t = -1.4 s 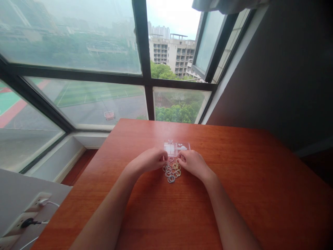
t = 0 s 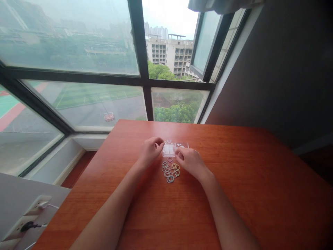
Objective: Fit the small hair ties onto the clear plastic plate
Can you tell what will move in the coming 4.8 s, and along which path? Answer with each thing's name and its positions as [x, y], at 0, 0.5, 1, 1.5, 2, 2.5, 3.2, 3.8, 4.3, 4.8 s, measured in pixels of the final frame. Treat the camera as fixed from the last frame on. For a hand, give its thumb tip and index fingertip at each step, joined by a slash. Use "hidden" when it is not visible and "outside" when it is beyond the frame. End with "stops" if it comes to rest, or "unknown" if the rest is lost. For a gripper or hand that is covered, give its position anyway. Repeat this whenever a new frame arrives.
yellow hair tie: [175, 166] [175, 166] [175, 165] [178, 159] [179, 160] [178, 160] hidden hidden hidden hidden
right hand: [178, 156]/[177, 157] [181, 163]/[177, 164] [178, 167]/[176, 169] [180, 160]/[179, 162] [181, 159]/[180, 160] [180, 160]/[178, 161] [171, 168]/[168, 169] [168, 163]/[168, 164] stops

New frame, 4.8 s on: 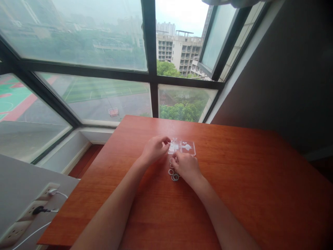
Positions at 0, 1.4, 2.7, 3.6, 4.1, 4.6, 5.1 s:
left hand: [169, 145]/[171, 144] [168, 141]/[169, 141] [168, 142]/[170, 142] [170, 144]/[172, 144] [180, 150]/[180, 151] [170, 140]/[170, 141] [167, 139]/[167, 139]
right hand: [174, 159]/[174, 160] [184, 152]/[183, 153] [179, 165]/[175, 167] [179, 157]/[178, 158] [183, 150]/[182, 150] [185, 149]/[183, 148] [184, 153]/[181, 153]

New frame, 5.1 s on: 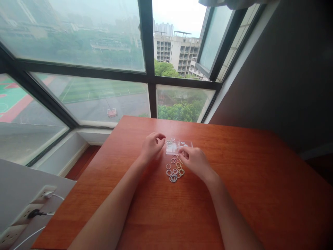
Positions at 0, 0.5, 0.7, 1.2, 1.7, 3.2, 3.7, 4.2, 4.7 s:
pale green hair tie: [182, 172] [182, 172] [182, 172] [182, 172] [181, 172] [180, 149] hidden hidden hidden
bunch of blue and white hair ties: [173, 178] [173, 178] [173, 178] [173, 178] [173, 178] [173, 178] [173, 178] [173, 178] [176, 156]
right hand: [181, 153]/[179, 153] [180, 176]/[174, 174] [177, 170]/[173, 171] [185, 163]/[182, 166] [185, 170]/[184, 173] [183, 151]/[182, 151] [177, 171]/[171, 172] [178, 175]/[172, 178] [179, 159]/[176, 160]

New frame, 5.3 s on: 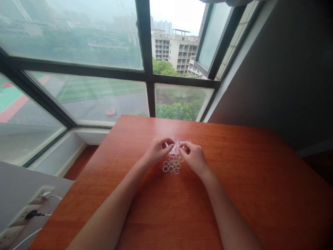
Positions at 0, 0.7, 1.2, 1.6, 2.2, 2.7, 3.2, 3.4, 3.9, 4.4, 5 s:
bunch of blue and white hair ties: [175, 147] [169, 144] hidden hidden hidden hidden hidden hidden hidden hidden hidden
white hair tie: [171, 169] [171, 169] [171, 169] [171, 169] [171, 169] [171, 169] [171, 169] [171, 169] [171, 169] [170, 166] [177, 145]
left hand: [173, 146]/[174, 147] [165, 138]/[164, 140] [164, 140]/[165, 140] [165, 140]/[165, 141] [179, 147]/[177, 149] [168, 140]/[167, 141] [165, 140]/[166, 140] [166, 140]/[166, 140] [166, 140]/[166, 140] [165, 140]/[166, 140] [175, 146]/[174, 149]
right hand: [180, 149]/[179, 149] [179, 156]/[177, 158] [179, 162]/[178, 163] [179, 161]/[178, 162] [181, 147]/[181, 148] [180, 148]/[179, 148] [175, 157]/[174, 157] [174, 164]/[170, 165] [174, 167]/[170, 169] [172, 165]/[171, 167] [181, 148]/[180, 148]

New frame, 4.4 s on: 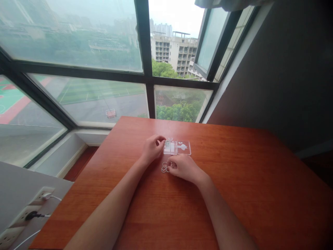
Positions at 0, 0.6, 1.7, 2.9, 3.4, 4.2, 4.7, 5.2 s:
white hair tie: [169, 167] [176, 146] [176, 147] hidden hidden hidden hidden hidden
left hand: [164, 141]/[166, 142] [174, 147]/[173, 150] [174, 150]/[175, 151] [164, 142]/[165, 143] stops
right hand: [171, 166]/[170, 168] [180, 149]/[179, 149] [179, 149]/[178, 149] [181, 158]/[178, 159] [183, 159]/[179, 160] [173, 166]/[170, 166] [177, 155]/[176, 156] [176, 162]/[173, 163]

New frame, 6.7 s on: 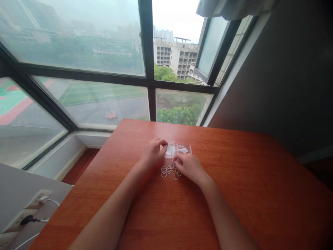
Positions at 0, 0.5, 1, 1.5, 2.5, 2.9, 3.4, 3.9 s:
pink hair tie: [174, 161] [176, 151] [172, 146] hidden hidden hidden hidden hidden
left hand: [166, 147]/[168, 147] [176, 150]/[176, 153] [171, 146]/[172, 146] stops
right hand: [176, 162]/[174, 163] [178, 153]/[176, 153] [176, 163]/[174, 164] [176, 162]/[176, 164] [179, 157]/[177, 157] [179, 162]/[177, 163] [176, 164]/[176, 165] [178, 156]/[176, 157]

